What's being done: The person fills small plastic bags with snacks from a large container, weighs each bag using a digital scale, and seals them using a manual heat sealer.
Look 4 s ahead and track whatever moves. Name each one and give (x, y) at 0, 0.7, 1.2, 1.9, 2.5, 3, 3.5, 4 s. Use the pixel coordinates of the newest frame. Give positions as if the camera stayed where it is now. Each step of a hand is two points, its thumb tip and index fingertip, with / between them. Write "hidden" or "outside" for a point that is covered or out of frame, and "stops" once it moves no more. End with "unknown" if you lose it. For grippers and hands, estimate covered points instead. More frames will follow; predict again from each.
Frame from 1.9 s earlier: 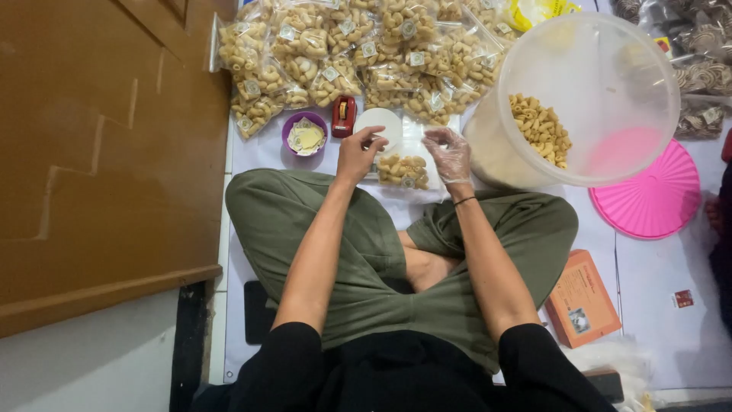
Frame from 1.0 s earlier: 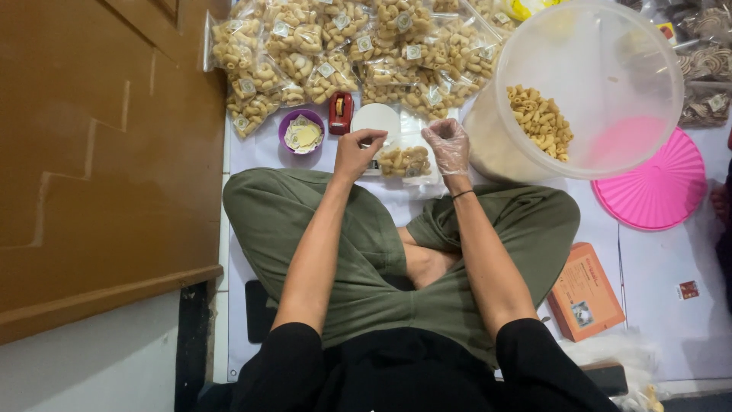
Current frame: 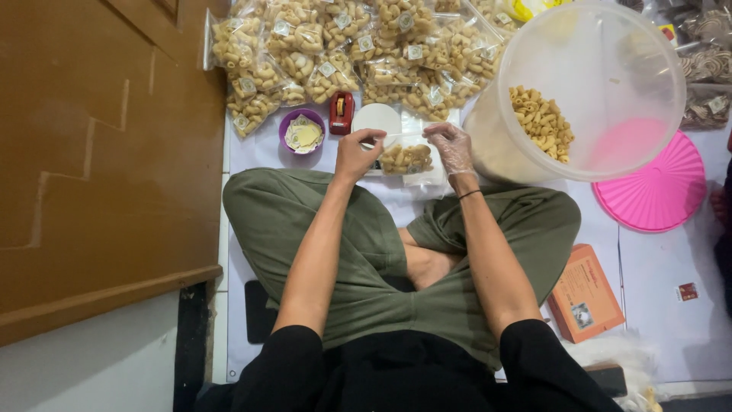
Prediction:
small clear bag filled with snacks: (405, 156) (403, 153) (415, 144) (411, 133) (405, 148) (434, 140) (421, 142) (413, 149)
left hand: (380, 143)/(386, 135) (394, 139)/(395, 138) (415, 122)/(418, 126) (411, 101)/(415, 101) (354, 108)/(354, 104) (300, 121)/(302, 136) (338, 134)/(330, 120) (341, 125)/(338, 128)
right hand: (425, 134)/(426, 128) (411, 134)/(416, 125) (413, 126)/(421, 125) (404, 119)/(412, 128) (427, 122)/(428, 124) (463, 113)/(463, 115) (447, 117)/(448, 119) (435, 123)/(437, 124)

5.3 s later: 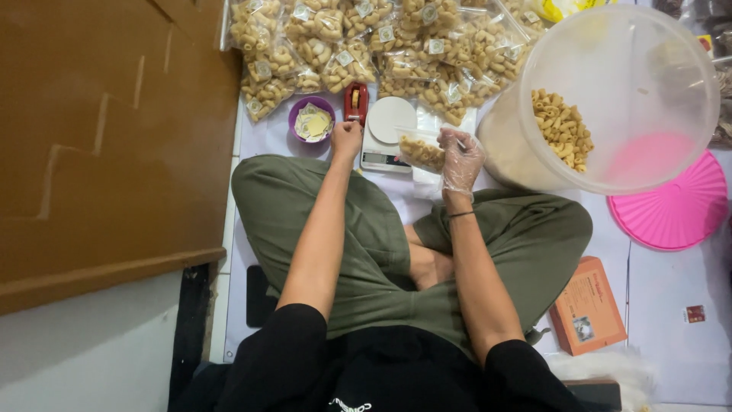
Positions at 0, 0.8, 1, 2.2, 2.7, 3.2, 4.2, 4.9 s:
left hand: (355, 124)/(358, 128) (350, 137)/(347, 136) (349, 132)/(350, 130) (352, 125)/(351, 128) (373, 111)/(378, 115) (411, 132)/(423, 123) (416, 131)/(405, 109) (424, 124)/(421, 123)
right hand: (445, 127)/(443, 129) (450, 126)/(447, 127) (448, 126)/(448, 126) (442, 134)/(441, 133) (449, 129)/(447, 128) (441, 124)/(440, 124) (428, 124)/(427, 124) (437, 117)/(443, 118)

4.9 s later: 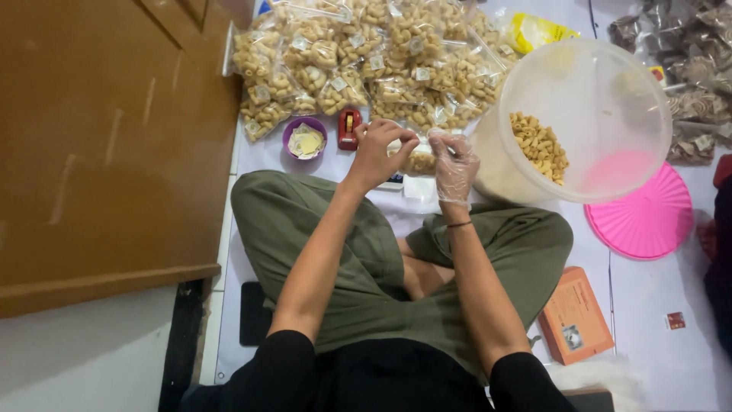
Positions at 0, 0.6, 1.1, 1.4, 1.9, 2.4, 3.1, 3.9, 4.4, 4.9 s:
small clear bag filled with snacks: (417, 158) (410, 176) (406, 183) (405, 174) (377, 164) (329, 69) stops
left hand: (417, 143)/(414, 142) (418, 157)/(416, 161) (408, 165)/(408, 161) (405, 189)/(383, 160) (376, 177)/(353, 163) (327, 105)/(290, 105) (417, 197)/(419, 193) (420, 194)/(425, 186) (435, 217)/(428, 202) (431, 186)/(428, 187)
right hand: (429, 136)/(435, 137) (429, 137)/(432, 145) (426, 143)/(425, 144) (441, 139)/(439, 139) (386, 174)/(405, 147) (382, 111)/(397, 87) (438, 170)/(434, 161) (432, 186)/(433, 185) (438, 184)/(436, 182) (441, 179)/(440, 176)

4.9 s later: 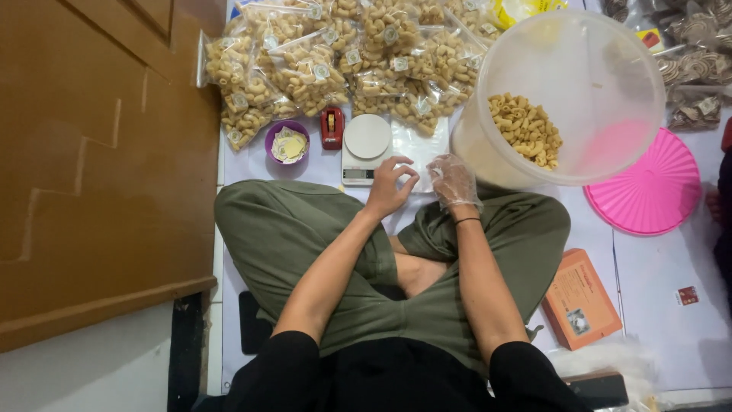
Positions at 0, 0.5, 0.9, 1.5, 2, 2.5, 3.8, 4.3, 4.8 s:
empty clear plastic bag: (420, 154) (413, 155) (300, 126) (364, 153) (348, 132) (378, 154) (393, 131) (381, 88) (389, 54)
left hand: (418, 179)/(416, 180) (400, 137)/(400, 132) (290, 121)/(292, 123) (345, 133)/(348, 133) (309, 114)/(317, 111) (347, 115)/(351, 124) (367, 108)/(372, 111) (356, 87)/(350, 79) (352, 60)/(348, 62)
right hand: (430, 169)/(429, 167) (431, 178)/(436, 176) (408, 147)/(403, 140) (380, 167)/(394, 132) (416, 141)/(411, 136) (383, 170)/(398, 140) (399, 106)/(406, 98) (399, 82)/(404, 90) (402, 27)/(399, 22)

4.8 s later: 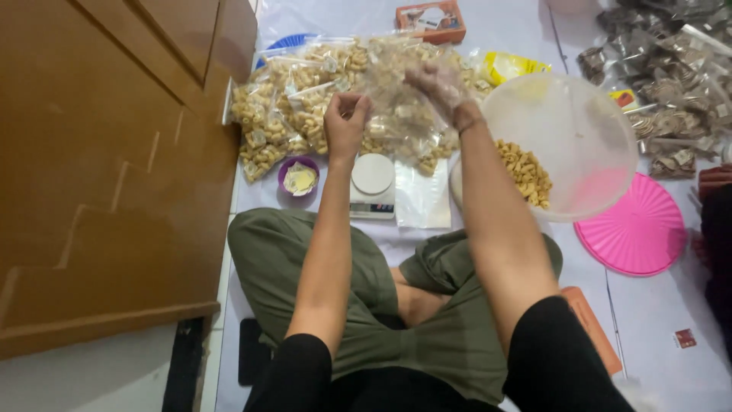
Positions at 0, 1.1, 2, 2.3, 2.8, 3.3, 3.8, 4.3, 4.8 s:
empty clear plastic bag: (398, 97) (405, 184) (396, 184) (405, 166) (416, 150) (396, 177) (400, 170) (391, 155) (398, 148)
left hand: (366, 101)/(363, 102) (397, 167)/(397, 162) (395, 178)/(386, 189) (383, 167)/(376, 173) (386, 170)/(387, 158) (389, 169)/(380, 163) (384, 150)/(376, 151) (355, 145)/(339, 132) (384, 164)/(379, 161)
right hand: (410, 74)/(407, 72) (414, 177)/(414, 174) (399, 179)/(402, 177) (414, 169)/(420, 148) (412, 167)/(412, 162) (394, 199)/(396, 188) (399, 193)/(401, 190) (423, 184)/(420, 185) (410, 186)/(413, 182)

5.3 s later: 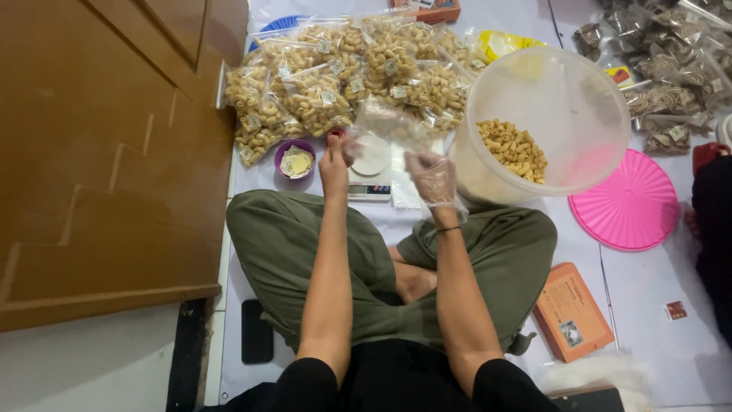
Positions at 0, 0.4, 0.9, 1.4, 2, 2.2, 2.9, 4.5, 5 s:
empty clear plastic bag: (387, 129) (401, 131) (396, 138) (411, 149) (394, 140) (396, 157) (398, 157) (464, 182) (467, 175)
large translucent snack tub: (539, 128) (539, 128) (539, 128) (539, 128) (539, 128) (539, 128) (539, 128) (510, 171) (514, 169)
left hand: (334, 134)/(352, 137) (415, 155)/(397, 126) (388, 158)/(378, 139) (399, 171)/(403, 162) (367, 163)/(367, 154) (391, 167)/(390, 164) (379, 144)/(380, 141) (473, 157)/(469, 154) (477, 152)/(471, 149)
right hand: (406, 156)/(406, 162) (415, 152)/(414, 160) (413, 151)/(414, 159) (405, 152)/(413, 153) (411, 159)/(420, 149) (411, 165)/(408, 160) (473, 134)/(477, 130) (489, 195)/(494, 190) (487, 203)/(488, 201)

